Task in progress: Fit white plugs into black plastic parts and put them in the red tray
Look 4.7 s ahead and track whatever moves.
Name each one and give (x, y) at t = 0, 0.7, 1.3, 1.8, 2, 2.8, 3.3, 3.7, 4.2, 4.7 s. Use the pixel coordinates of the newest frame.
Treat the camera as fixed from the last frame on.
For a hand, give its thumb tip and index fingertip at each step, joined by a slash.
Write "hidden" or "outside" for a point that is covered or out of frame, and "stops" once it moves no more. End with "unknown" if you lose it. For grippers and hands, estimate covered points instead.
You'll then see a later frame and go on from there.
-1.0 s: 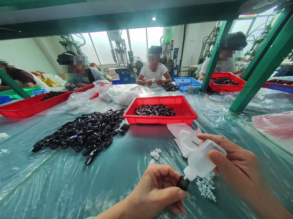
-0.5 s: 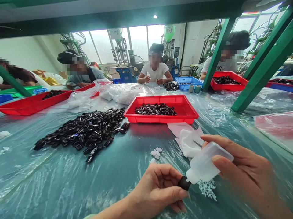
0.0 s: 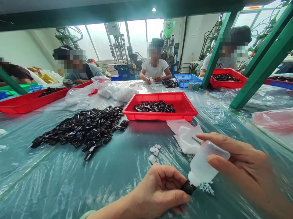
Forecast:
translucent white squeeze bottle: (207, 162) (208, 167) (206, 149) (210, 124) (220, 117) (212, 124) stops
small black plastic part: (188, 188) (191, 191) (185, 182) (178, 171) (176, 169) (173, 169) (152, 147) (154, 150) (158, 155) (159, 154)
left hand: (197, 198)/(189, 189) (201, 203)/(193, 194) (194, 194)/(187, 184) (188, 182)/(180, 176) (186, 178)/(178, 175) (182, 178)/(175, 171) (160, 151)/(157, 150) (157, 148)/(158, 151) (156, 147)/(160, 155) (160, 151)/(161, 154)
right hand: (206, 155)/(198, 137) (205, 157)/(197, 141) (211, 131)/(198, 133) (218, 127)/(209, 119) (220, 120)/(218, 115) (211, 121)/(212, 121) (177, 153)/(174, 156) (162, 183)/(150, 173) (167, 170)/(163, 177) (163, 165)/(163, 171)

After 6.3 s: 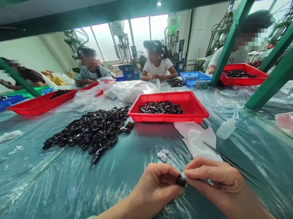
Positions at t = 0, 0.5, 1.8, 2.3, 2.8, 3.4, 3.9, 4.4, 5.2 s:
small black plastic part: (181, 181) (181, 182) (180, 181) (176, 172) (180, 176) (184, 182) (184, 183) (182, 180) (180, 175)
left hand: (188, 194)/(185, 186) (189, 192)/(184, 187) (188, 191)/(185, 189) (186, 179)/(180, 174) (188, 185)/(183, 180) (188, 190)/(190, 187) (186, 192)/(188, 187) (184, 187)/(188, 186) (189, 181)/(187, 177)
right hand: (189, 179)/(182, 181) (187, 178)/(176, 180) (185, 182)/(177, 188) (211, 179)/(214, 194) (201, 179)/(200, 190) (188, 179)/(192, 183) (188, 179)/(187, 178) (185, 177)/(184, 174) (193, 164)/(186, 152)

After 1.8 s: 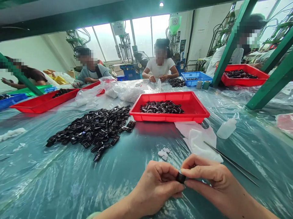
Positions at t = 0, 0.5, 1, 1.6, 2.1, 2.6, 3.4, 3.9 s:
small black plastic part: (181, 178) (176, 170) (181, 174) (184, 179) (184, 180) (182, 178) (181, 173) (180, 170)
left hand: (188, 188)/(185, 186) (186, 176)/(180, 172) (189, 182)/(184, 177) (188, 187)/(190, 184) (187, 189)/(188, 185) (185, 184)/(188, 184) (189, 178)/(187, 175) (182, 168)/(186, 172)
right hand: (185, 180)/(177, 184) (210, 177)/(213, 191) (201, 177)/(200, 188) (189, 176)/(193, 180) (188, 177)/(187, 175) (186, 175)/(185, 172) (194, 162)/(186, 151) (192, 174)/(183, 152)

